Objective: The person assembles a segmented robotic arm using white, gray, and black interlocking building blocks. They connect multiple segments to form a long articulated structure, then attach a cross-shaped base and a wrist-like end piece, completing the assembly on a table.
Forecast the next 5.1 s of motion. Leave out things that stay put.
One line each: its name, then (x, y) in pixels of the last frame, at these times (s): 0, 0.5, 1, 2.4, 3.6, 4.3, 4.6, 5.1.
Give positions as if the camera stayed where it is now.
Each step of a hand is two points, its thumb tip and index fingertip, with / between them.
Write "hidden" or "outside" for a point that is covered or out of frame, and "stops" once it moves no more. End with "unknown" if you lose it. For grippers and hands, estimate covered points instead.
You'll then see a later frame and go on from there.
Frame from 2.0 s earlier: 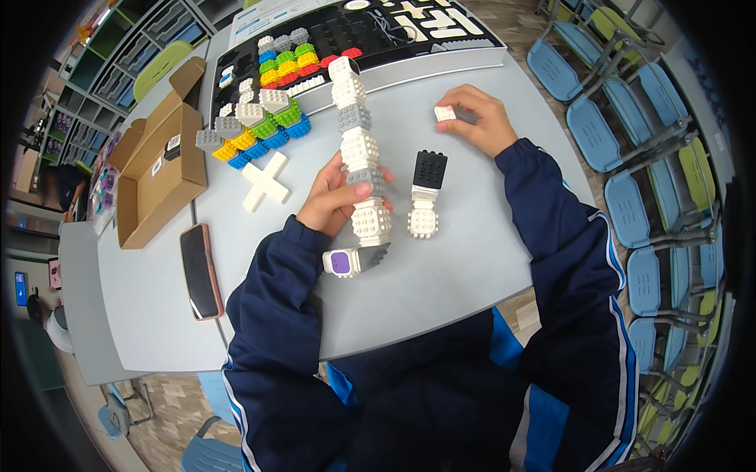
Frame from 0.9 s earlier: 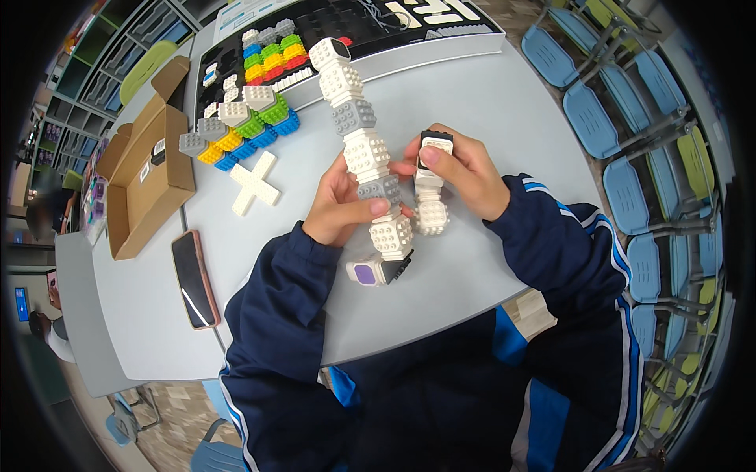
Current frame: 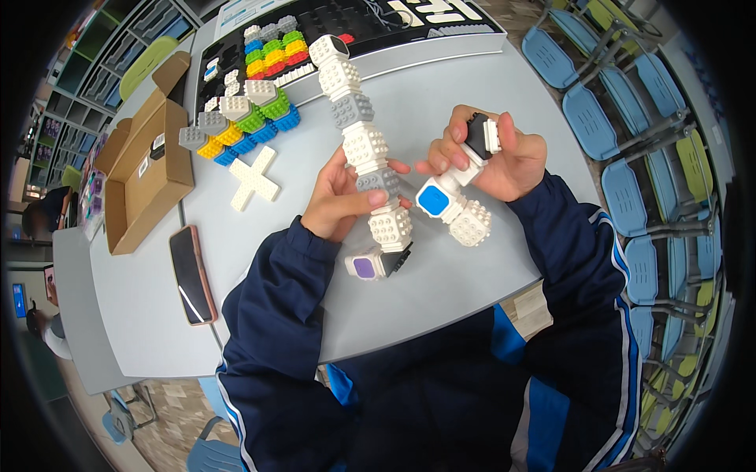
long white and gray block arm: (365, 147) (346, 129) (378, 145) (373, 139) (377, 144) (383, 140) (384, 155) (403, 174)
small white square connector: (491, 136) (450, 138) (409, 170) (402, 174) (405, 177) (416, 178) hidden hidden
short black and white block assembly with blue patch: (450, 189) (439, 165) (451, 208) (446, 215) (450, 219) (459, 215) (452, 212) hidden
left hand: (383, 197)/(380, 140) (368, 166)/(365, 127) (404, 205)/(380, 123) (396, 201)/(373, 125) (398, 202)/(376, 130) (398, 199)/(375, 133) (399, 207)/(397, 151) (420, 222)/(418, 179)
right hand: (512, 107)/(452, 135) (456, 166)/(421, 99) (417, 206)/(405, 146) (413, 207)/(398, 150) (410, 207)/(400, 158) (422, 198)/(404, 149) (432, 188)/(408, 153) (422, 242)/(414, 178)

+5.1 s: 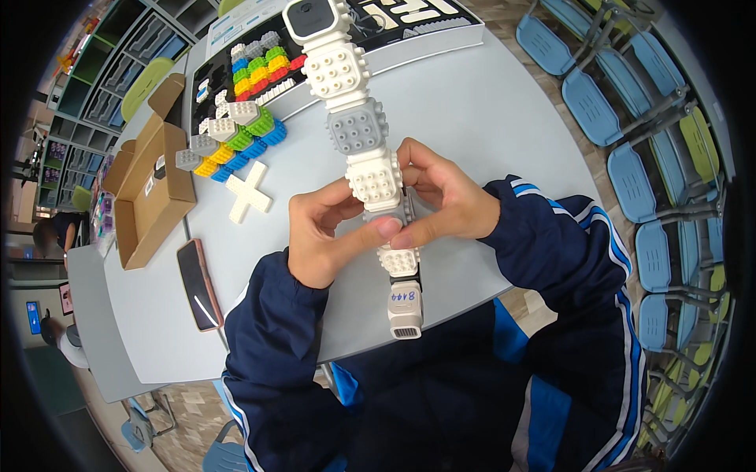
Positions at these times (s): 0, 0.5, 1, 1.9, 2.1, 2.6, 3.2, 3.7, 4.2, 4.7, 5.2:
long white and gray block arm: (374, 181) (384, 176) (415, 140) (453, 74) (477, 55) (464, 60) (446, 76) (443, 75) (442, 79) (441, 76) (444, 72)
short black and white block assembly with blue patch: hidden hidden hidden (429, 150) (435, 132) (434, 128) (422, 140) (424, 138) (423, 142) (422, 140) (427, 136)
white cross-shaped base plate: (248, 192) (248, 192) (250, 192) (339, 197) (379, 175) (424, 155) (425, 164) (427, 165) (426, 166) (427, 164) (432, 171)
left hand: (394, 226)/(391, 184) (399, 224)/(396, 176) (271, 200)/(255, 175) (325, 220)/(330, 204) (364, 189)/(355, 168) (405, 169)/(386, 124) (390, 165)/(380, 135) (392, 169)/(378, 140) (391, 175)/(375, 136) (381, 184)/(369, 138) (401, 172)/(389, 141)
right hand: (395, 245)/(388, 183) (402, 242)/(395, 179) (399, 220)/(385, 148) (415, 155)/(409, 113) (421, 135)/(419, 89) (419, 141)/(420, 92) (419, 157)/(411, 118) (421, 155)/(413, 123) (415, 153)/(413, 127) (417, 154)/(404, 116) (407, 164)/(391, 121)

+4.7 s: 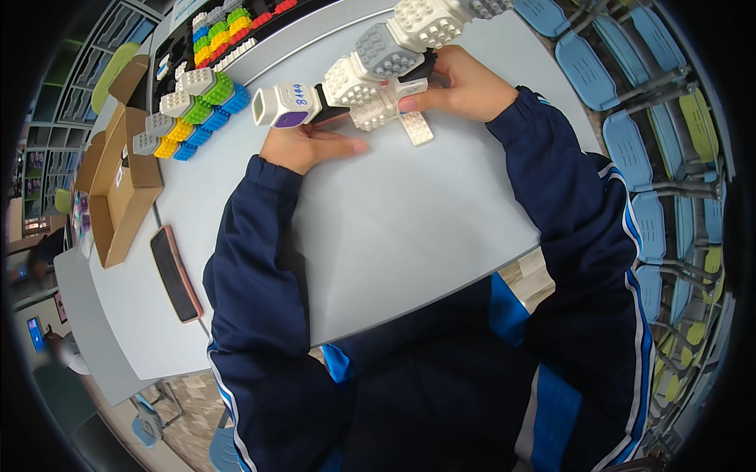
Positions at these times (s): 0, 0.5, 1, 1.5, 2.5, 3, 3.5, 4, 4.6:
long white and gray block arm: (426, 21) (430, 16) (426, 24) (419, 19) (402, 29) (366, 21) (328, 47) (336, 42) (379, 25)
short black and white block assembly with blue patch: (405, 93) (412, 88) (417, 91) (410, 93) (398, 103) (394, 100) (377, 107) (378, 102) (380, 94)
white cross-shaped base plate: (412, 120) (422, 126) (428, 128) (417, 122) (410, 128) (408, 107) (397, 115) (396, 113) (395, 123)
left hand: (360, 145)/(345, 95) (381, 131)/(368, 96) (378, 131)/(370, 98) (371, 125)/(353, 90) (361, 136)/(339, 106) (358, 149)/(351, 111) (368, 162)/(359, 116) (360, 156)/(356, 117) (343, 128)/(336, 91)
right hand: (400, 110)/(384, 67) (388, 121)/(368, 73) (379, 127)/(366, 85) (407, 115)/(394, 78) (415, 120)/(407, 95) (403, 131)/(392, 82) (387, 158)/(384, 108) (382, 152)/(394, 105) (393, 114)/(393, 79)

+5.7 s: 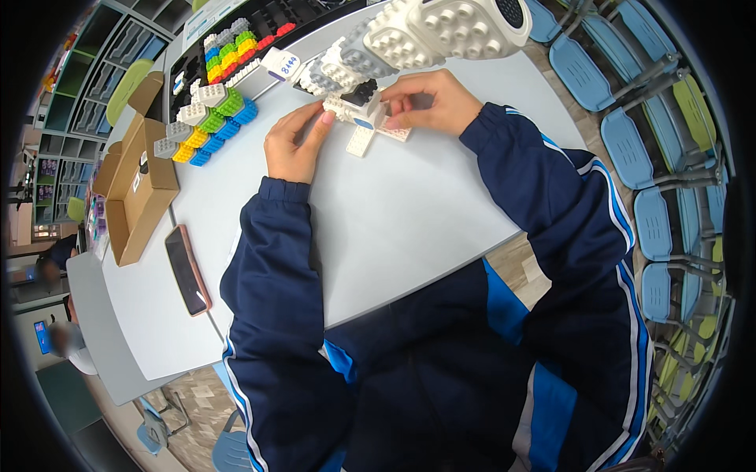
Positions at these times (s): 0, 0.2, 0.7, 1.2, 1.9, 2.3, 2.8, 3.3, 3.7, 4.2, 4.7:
long white and gray block arm: (364, 51) (351, 64) (348, 61) (361, 62) (367, 63) (378, 52) (391, 37) (357, 46) (352, 33) (313, 24) (311, 30)
short black and white block assembly with blue patch: (365, 110) (366, 110) (364, 110) (368, 110) (368, 110) (368, 107) (383, 108) (357, 105) (350, 96) (340, 79) (333, 87)
white cross-shaped base plate: (370, 129) (372, 130) (370, 129) (367, 136) (367, 136) (375, 122) (393, 114) (349, 118) (358, 106) (342, 94) (337, 102)
left hand: (330, 116)/(320, 107) (333, 118)/(324, 109) (332, 119)/(328, 113) (336, 121)/(332, 116) (339, 126)/(328, 107) (345, 136)/(324, 100) (356, 167)/(346, 137) (352, 176)/(377, 141) (356, 173)/(375, 131) (359, 165)/(358, 121) (369, 140)/(336, 105)
right hand: (391, 128)/(381, 104) (392, 122)/(386, 107) (385, 121)/(388, 109) (371, 133)/(384, 97) (372, 135)/(379, 101) (390, 126)/(400, 70) (410, 109)/(390, 74) (415, 90)/(396, 58) (436, 163)/(411, 121) (438, 72)/(434, 42) (422, 121)/(413, 83)

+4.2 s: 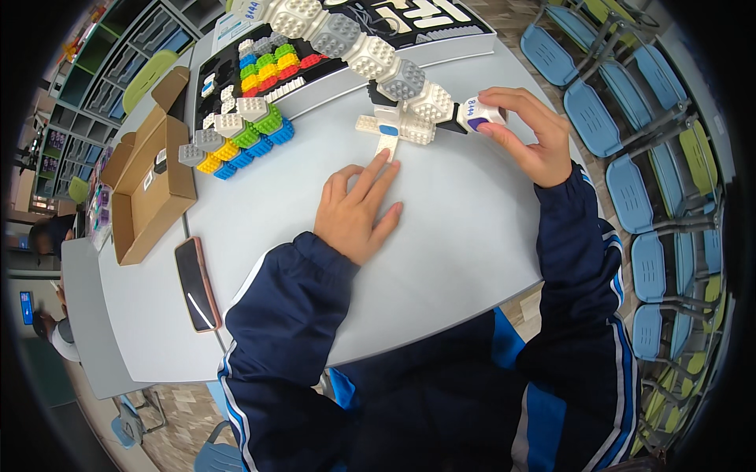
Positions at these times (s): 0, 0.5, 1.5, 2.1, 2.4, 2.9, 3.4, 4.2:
long white and gray block arm: (372, 58) (374, 66) (392, 76) (414, 85) stops
short black and white block assembly with blue patch: (391, 122) (388, 131) (396, 149) (409, 157) (409, 171) (417, 179) stops
white cross-shaped base plate: (387, 136) (381, 143) hidden (400, 155) (399, 159) (411, 156) stops
left hand: (392, 208)/(398, 165) (406, 185)/(378, 145) (412, 193)/(393, 122) (422, 199)/(407, 137) (421, 199)/(405, 139) (428, 215)/(399, 122) (423, 214)/(405, 119) (405, 201)/(398, 118)
right hand: (485, 131)/(488, 101) (468, 179)/(470, 144) (471, 230)/(460, 156) (438, 210)/(433, 117) (431, 204)/(421, 111) (444, 203)/(429, 113) (435, 208)/(428, 122) (448, 185)/(428, 114)

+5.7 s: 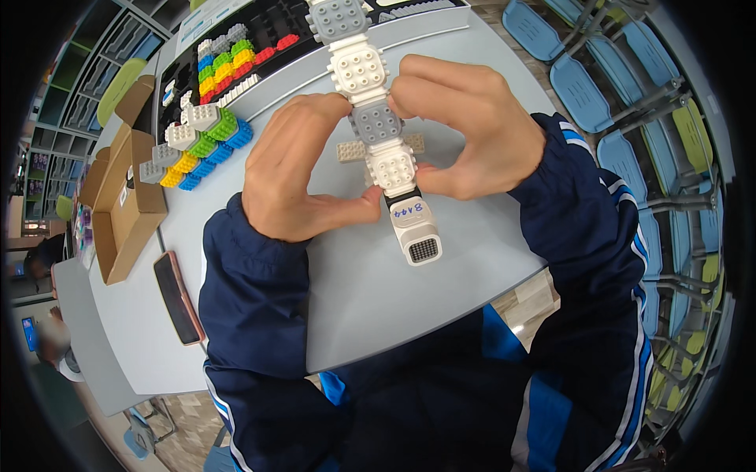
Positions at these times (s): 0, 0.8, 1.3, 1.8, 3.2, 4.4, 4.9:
long white and gray block arm: (357, 68) (360, 73) (376, 74) (387, 90) (320, 116) (319, 99) (332, 104)
short black and white block assembly with blue patch: hidden hidden (383, 142) (387, 156) hidden hidden hidden
white cross-shaped base plate: (361, 150) (355, 152) (390, 159) (392, 172) (347, 191) (341, 179) hidden
left hand: (364, 180)/(354, 103) (398, 179)/(326, 84) (294, 141)/(296, 93) (315, 188)/(293, 107) (311, 183)/(334, 157) (355, 182)/(325, 143) (356, 191)/(328, 147)
right hand: (417, 159)/(396, 110) (399, 141)/(378, 44) (390, 115)/(376, 67) (385, 135)/(382, 95) (376, 195)/(371, 165) (392, 60)/(341, 53) (328, 37)/(297, 53)

